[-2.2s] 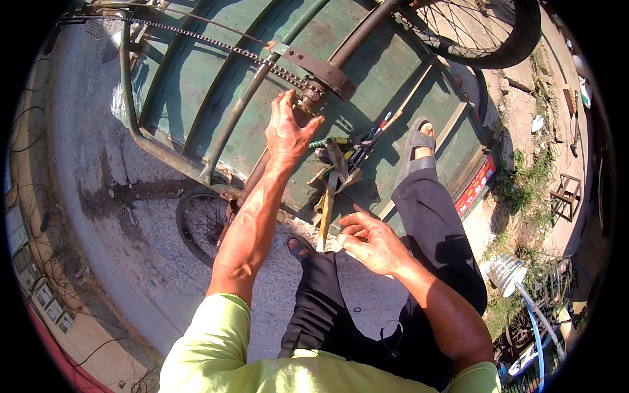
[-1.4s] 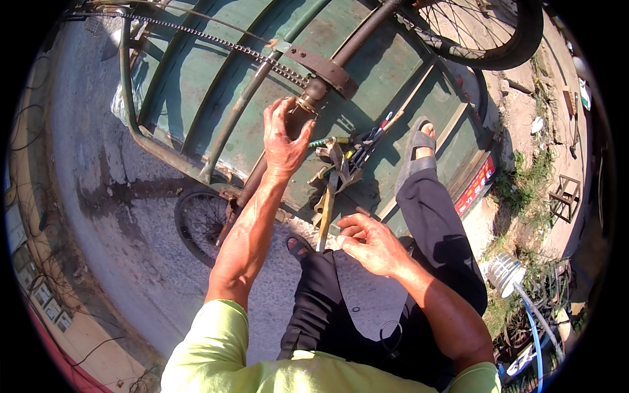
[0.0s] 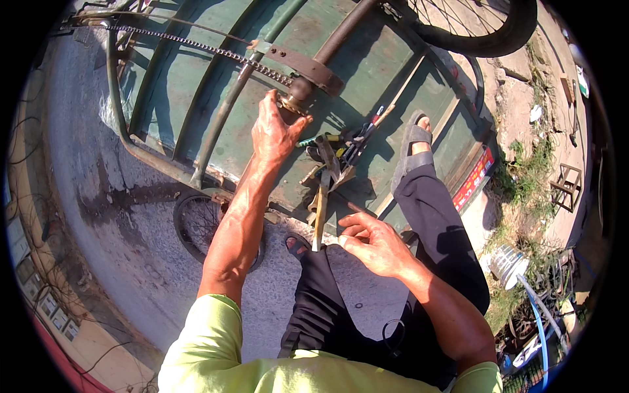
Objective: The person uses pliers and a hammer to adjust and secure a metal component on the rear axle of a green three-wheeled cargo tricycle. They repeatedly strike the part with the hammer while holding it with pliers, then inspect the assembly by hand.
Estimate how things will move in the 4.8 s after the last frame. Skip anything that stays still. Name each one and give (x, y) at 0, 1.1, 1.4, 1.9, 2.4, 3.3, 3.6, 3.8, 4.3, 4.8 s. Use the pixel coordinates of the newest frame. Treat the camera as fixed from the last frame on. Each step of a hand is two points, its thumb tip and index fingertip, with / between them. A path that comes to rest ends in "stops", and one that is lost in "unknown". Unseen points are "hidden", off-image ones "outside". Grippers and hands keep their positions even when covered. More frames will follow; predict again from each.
brass-colored metal threaded ring: (291, 105) (291, 105) (297, 100) (304, 95) (300, 103) (300, 113) (301, 115) (299, 113) stops
left hand: (309, 119)/(274, 92) (299, 119)/(272, 100) (312, 115)/(282, 96) (321, 111)/(287, 92) (320, 118)/(284, 92) (318, 126)/(281, 99) (317, 131)/(281, 100) (318, 130)/(287, 101) (305, 126)/(290, 108) (303, 118)/(294, 106)
right hand: (342, 240)/(343, 224) (349, 239)/(349, 223) (365, 233)/(363, 217) (373, 223)/(372, 211) (359, 67)/(362, 57) (311, 42)/(323, 41) stops

